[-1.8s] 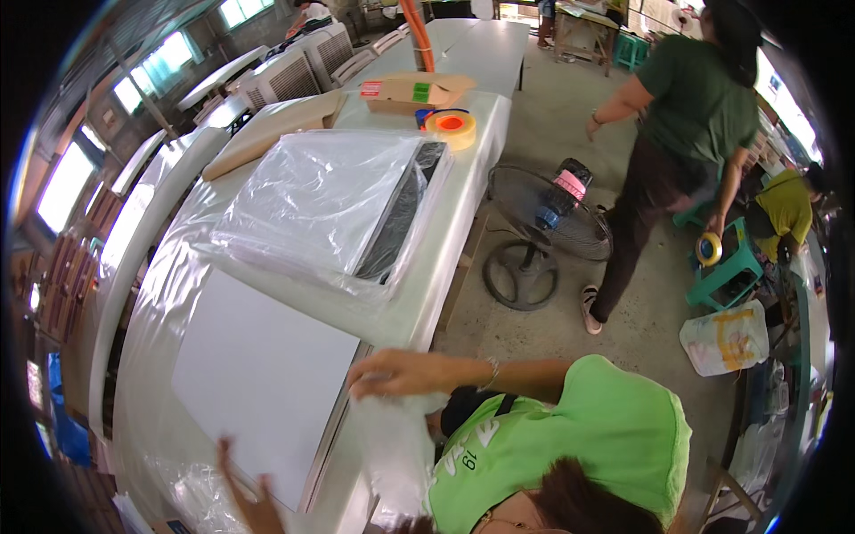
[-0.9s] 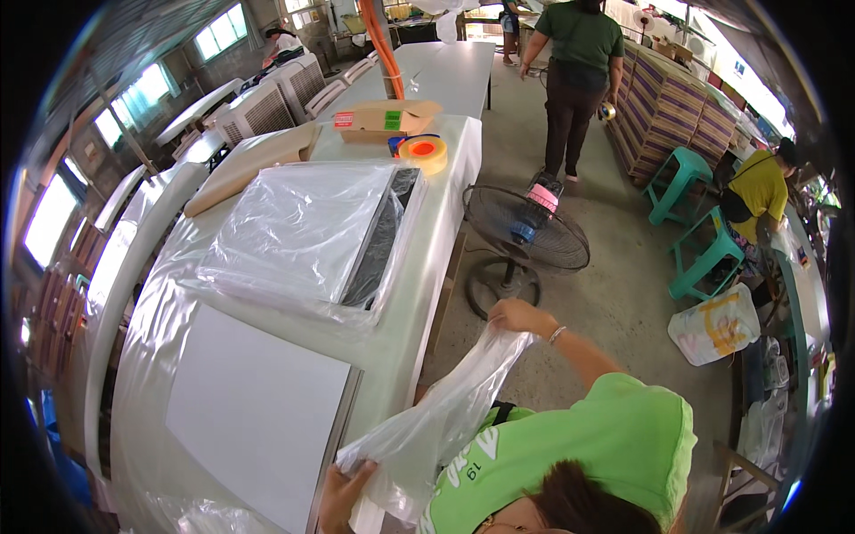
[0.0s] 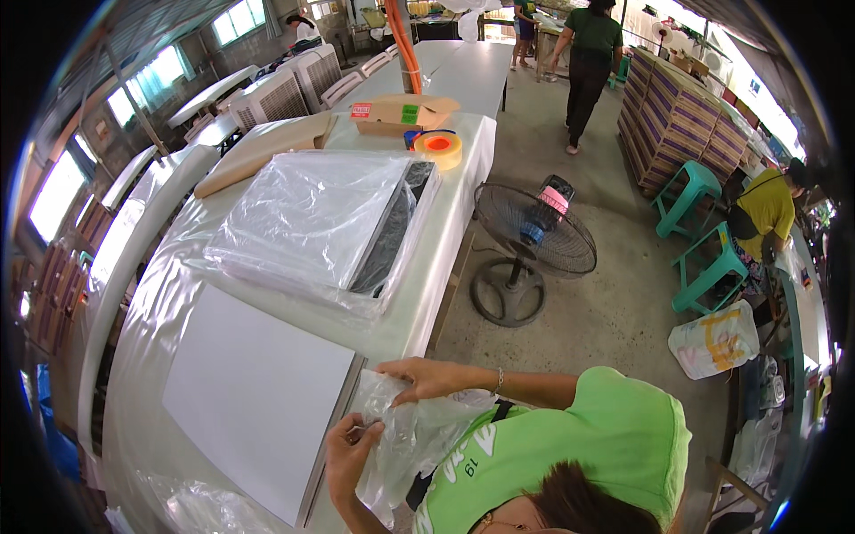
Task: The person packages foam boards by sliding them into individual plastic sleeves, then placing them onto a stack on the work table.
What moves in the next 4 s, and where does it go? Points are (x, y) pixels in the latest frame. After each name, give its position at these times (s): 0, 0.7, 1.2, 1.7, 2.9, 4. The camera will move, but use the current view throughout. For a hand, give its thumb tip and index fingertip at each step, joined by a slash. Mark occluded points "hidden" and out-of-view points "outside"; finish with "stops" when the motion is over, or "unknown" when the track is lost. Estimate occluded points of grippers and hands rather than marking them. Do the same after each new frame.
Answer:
clear plastic sleeve: (407, 430) (411, 399) (427, 390) (416, 393) (412, 437) (358, 465)
left hand: (382, 427)/(376, 422) (398, 420)/(389, 401) (380, 407)/(380, 406) (376, 382)/(373, 376) (370, 390)/(372, 387) outside
right hand: (395, 407)/(371, 380) (377, 350)/(370, 328) (395, 293)/(390, 292) (388, 289)/(390, 298) (380, 423)/(365, 390) (639, 175)/(630, 173)

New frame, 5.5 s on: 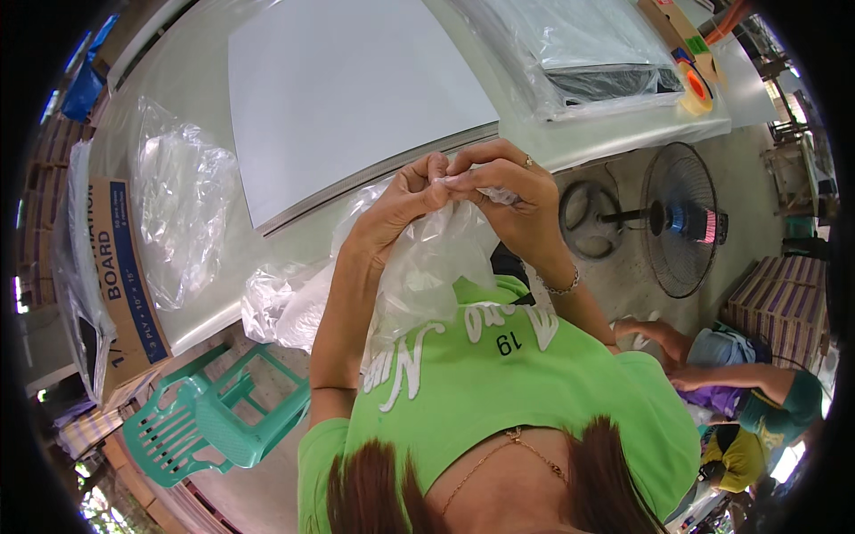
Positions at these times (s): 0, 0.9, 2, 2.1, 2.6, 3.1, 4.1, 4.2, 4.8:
clear plastic sleeve: (401, 267) (358, 270) (424, 242) (426, 241) (352, 263) (452, 216) (464, 223) (463, 222) (363, 284)
left hand: (444, 189)/(440, 180) (203, 238)/(182, 226) (324, 253)/(365, 231) (325, 251)/(356, 235) (219, 229)/(245, 207) (305, 278)/(326, 268) (302, 342)/(333, 313) (313, 344)/(339, 312) (201, 323)/(195, 286)
right hand: (453, 200)/(455, 183) (538, 203)/(534, 197) (547, 144)/(521, 143) (547, 144)/(518, 147) (483, 201)/(443, 229) (645, 142)/(581, 119) (621, 143)/(531, 133) (620, 125)/(535, 115) (566, 270)/(524, 249)

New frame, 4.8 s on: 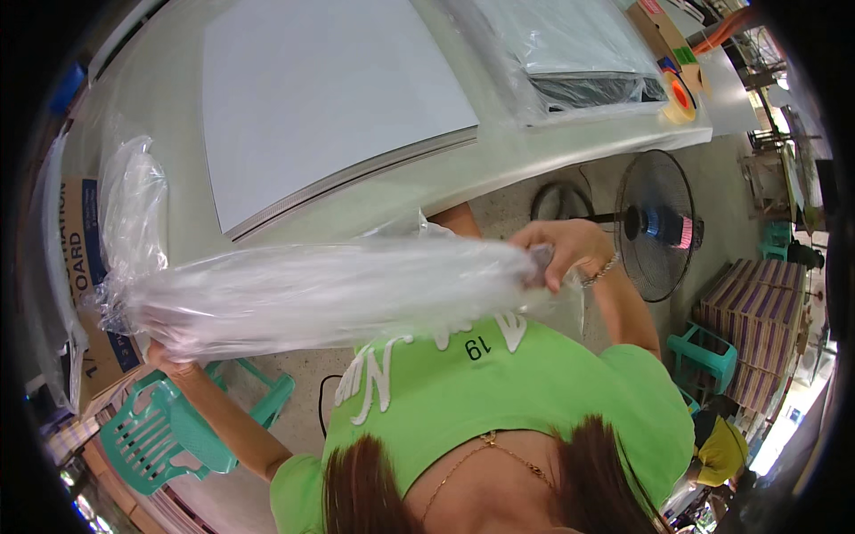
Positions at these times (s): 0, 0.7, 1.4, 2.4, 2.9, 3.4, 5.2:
foam board, white on one side and black on the other: (323, 93) (323, 93) (313, 83) (250, 22) outside outside outside
clear plastic sleeve: (334, 294) (356, 193) (336, 172) outside hidden hidden hidden
clear plastic sleeve: hidden (401, 259) (365, 272) (297, 70) (283, 49) outside (293, 181)
left hand: (172, 332)/(166, 292) (247, 269)/(214, 223) (238, 266)/(209, 222) unknown
right hand: (540, 282)/(498, 258) (506, 155)/(497, 106) (501, 139)/(479, 90) unknown

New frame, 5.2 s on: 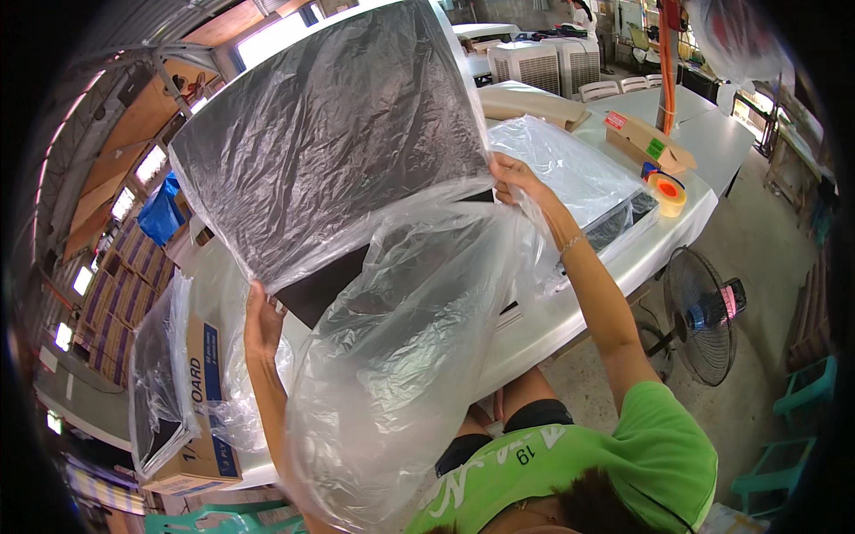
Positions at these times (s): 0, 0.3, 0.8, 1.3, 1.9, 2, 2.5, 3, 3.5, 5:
foam board, white on one side and black on the other: (347, 167) (343, 185) (397, 294) (432, 354) (435, 347) (443, 343) (442, 339) (451, 340) (461, 340) (540, 173)
clear plastic sleeve: (334, 140) (330, 166) (367, 237) (415, 322) (432, 340) (441, 336) (441, 334) (451, 340) (461, 340) (540, 173)
clear plastic sleeve: (401, 354) (395, 349) (451, 377) (492, 410) (502, 439) (503, 440) (506, 439) (603, 418) (613, 426) (591, 298)
left hand: (264, 283)/(266, 273) (293, 289)/(246, 269) (295, 339)/(292, 321) (367, 414)/(361, 400) (378, 476)/(374, 462) (383, 483)/(381, 469) (385, 495)/(383, 482) (394, 503)/(395, 495) (377, 465)/(373, 453) (535, 231)/(507, 216)
right hand: (493, 162)/(482, 164) (472, 210)/(485, 151) (506, 226)/(512, 207) (568, 300)/(561, 292) (593, 375)/(587, 357) (598, 377)/(590, 362) (593, 398)/(590, 377) (684, 386)/(681, 373) (611, 376)/(600, 387) (631, 165)/(633, 164)

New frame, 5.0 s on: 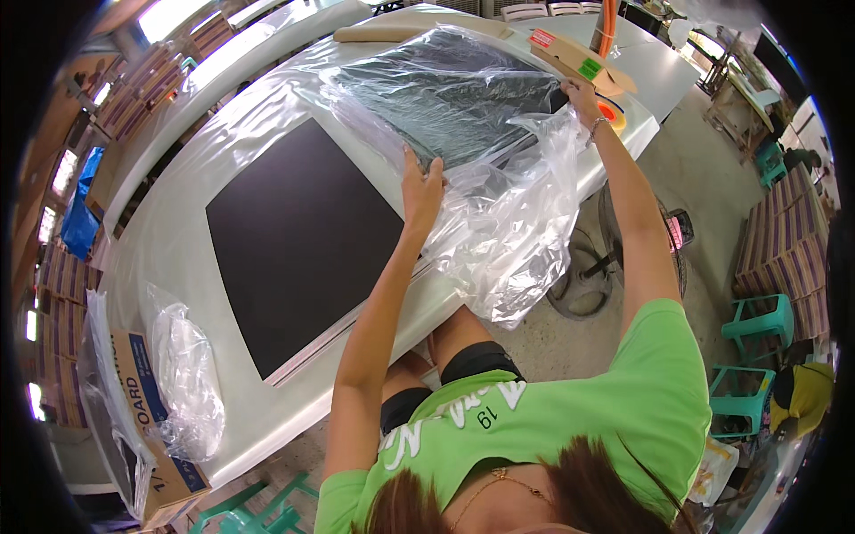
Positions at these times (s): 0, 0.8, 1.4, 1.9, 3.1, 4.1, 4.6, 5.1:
clear plastic sleeve: (514, 227) (498, 237) (452, 262) (400, 369) (391, 375) (332, 375) (265, 408) (286, 400)
left hand: (439, 164)/(405, 150) (455, 173)/(406, 159) (454, 208)/(430, 183) (419, 414)/(411, 377) (412, 442)/(408, 421) unknown
right hand: (556, 84)/(557, 83) (535, 114)/(548, 103) (517, 150)/(516, 149) (426, 223)/(415, 236) (374, 327)/(374, 324) (360, 297)/(357, 300) (293, 231)/(263, 237) (274, 280)/(243, 265)

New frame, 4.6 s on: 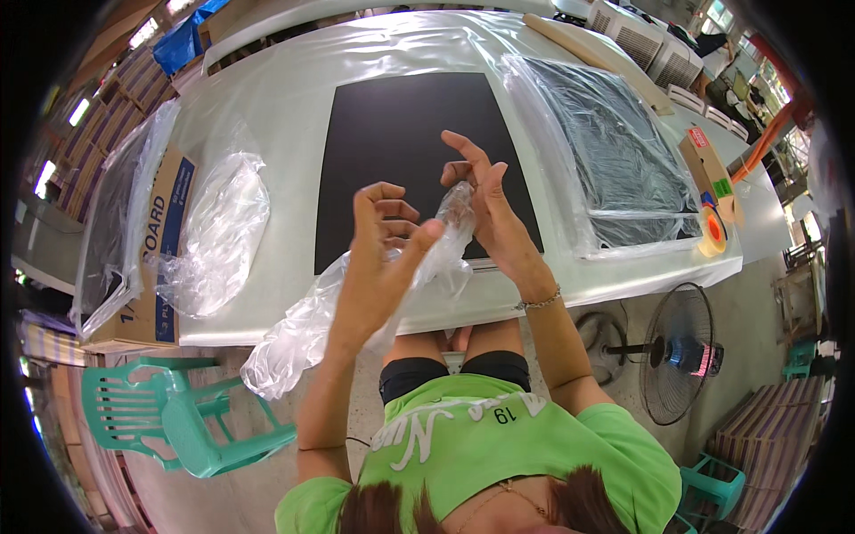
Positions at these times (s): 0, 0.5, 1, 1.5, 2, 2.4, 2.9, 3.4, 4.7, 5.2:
clear plastic sleeve: (341, 300) (370, 305) (352, 293) (359, 294) (356, 294) (326, 296) (398, 228) (433, 280) (395, 237) (476, 257)
left hand: (422, 212)/(398, 194) (417, 223)/(402, 194) (420, 224)/(433, 220) (411, 219)/(436, 230) (429, 239)/(439, 239) (431, 239)/(440, 233) (322, 225)/(314, 220) (348, 193)/(373, 183) (225, 258)/(243, 223) (284, 298)/(310, 275)
right hand: (509, 162)/(447, 144) (478, 191)/(419, 154) (492, 228)/(428, 158) (474, 240)/(429, 172) (461, 250)/(431, 190) (446, 255)/(434, 236) (517, 175)/(511, 175) (531, 218)/(505, 225) (544, 231)/(501, 230) (661, 243)/(629, 232)

